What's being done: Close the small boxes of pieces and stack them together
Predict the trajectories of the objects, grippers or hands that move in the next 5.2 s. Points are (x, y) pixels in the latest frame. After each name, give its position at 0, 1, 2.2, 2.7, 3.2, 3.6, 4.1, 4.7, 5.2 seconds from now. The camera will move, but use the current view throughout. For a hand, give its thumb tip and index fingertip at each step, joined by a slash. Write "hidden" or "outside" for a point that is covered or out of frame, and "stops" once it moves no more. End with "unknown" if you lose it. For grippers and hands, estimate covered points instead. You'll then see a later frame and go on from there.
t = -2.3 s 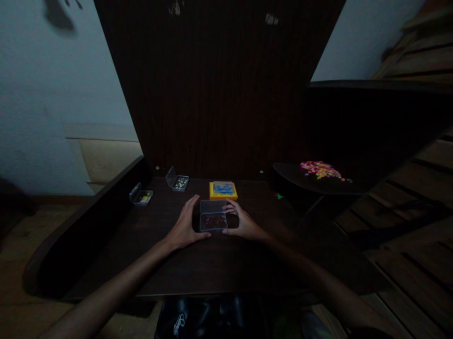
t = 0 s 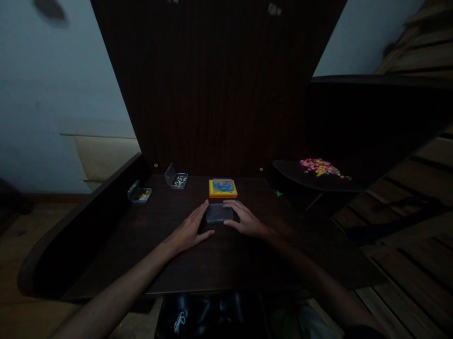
clear plastic box of dark red pieces: (219, 214) (222, 184) stops
clear plastic box of white pieces: (178, 179) (178, 179) (182, 175) (217, 218) (220, 225) (221, 224) (222, 225) (225, 177) (224, 178)
left hand: (212, 231)/(209, 202) (210, 225)/(209, 212) (184, 183)/(171, 166) (211, 227)/(217, 215) (211, 234)/(222, 225) (209, 237)/(221, 228) (210, 235)/(222, 224) (159, 190)/(144, 174) (152, 195)/(137, 178)
right hand: (224, 223)/(220, 208) (226, 187)/(223, 178) (237, 201)/(233, 192) (224, 225)/(220, 202) (223, 237)/(215, 217) (223, 236)/(215, 219) (224, 236)/(216, 217) (230, 183)/(225, 172) (227, 182)/(222, 173)

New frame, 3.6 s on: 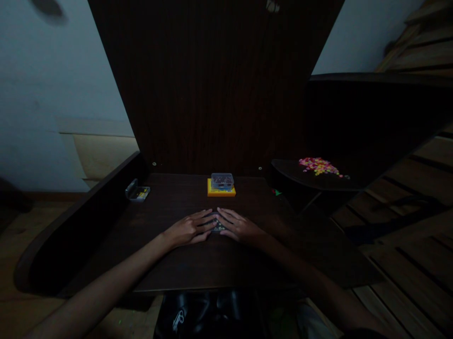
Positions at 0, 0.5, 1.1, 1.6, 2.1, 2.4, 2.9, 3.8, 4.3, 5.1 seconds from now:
clear plastic box of white pieces: (219, 223) (220, 224) (223, 176) stops
small clear box of yellow pieces: (138, 192) (138, 192) (143, 192) (146, 192) (146, 191) (155, 186) (211, 217) (217, 223) (227, 175) (223, 170)
left hand: (207, 235)/(219, 226) (208, 234)/(220, 223) (157, 189)/(142, 172) (150, 194)/(136, 177) (152, 194)/(136, 178) (158, 191)/(151, 177) (207, 224)/(215, 217) (208, 232)/(220, 225) (204, 217)/(209, 212) (204, 217)/(208, 210)
right hand: (221, 234)/(213, 218) (222, 234)/(214, 216) (228, 181)/(223, 171) (225, 181)/(221, 172) (226, 181)/(223, 168) (232, 183)/(229, 172) (217, 230)/(212, 206) (217, 232)/(209, 216) (230, 182)/(226, 173) (230, 179)/(231, 161)

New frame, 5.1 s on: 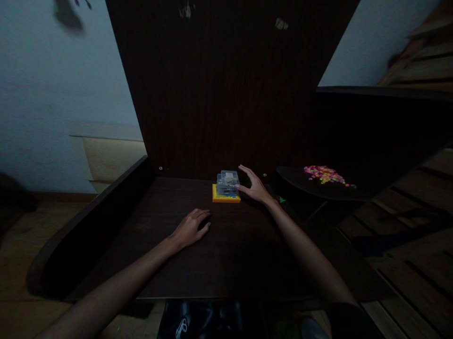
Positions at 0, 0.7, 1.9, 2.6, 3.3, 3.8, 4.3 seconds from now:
clear plastic box of dark red pieces: (227, 191) (227, 191) (252, 186) (255, 183) stops
clear plastic box of white pieces: (227, 184) (228, 183) (254, 179) (256, 176) stops
small clear box of yellow pieces: (229, 176) (229, 176) (254, 172) (257, 170) stops
yellow game cartridge: (226, 197) (226, 196) (251, 190) (252, 189) stops
left hand: (209, 223)/(213, 216) (221, 200)/(217, 185) (248, 194)/(242, 182) (252, 188)/(245, 184) (251, 184)/(248, 184) (247, 183)/(242, 179) (217, 187)/(215, 179)
right hand: (236, 185)/(237, 167) (232, 201)/(234, 190) (255, 192)/(258, 187) (256, 187)/(261, 186) (262, 183)/(262, 182) (267, 182)/(265, 180) (266, 187)/(263, 181)

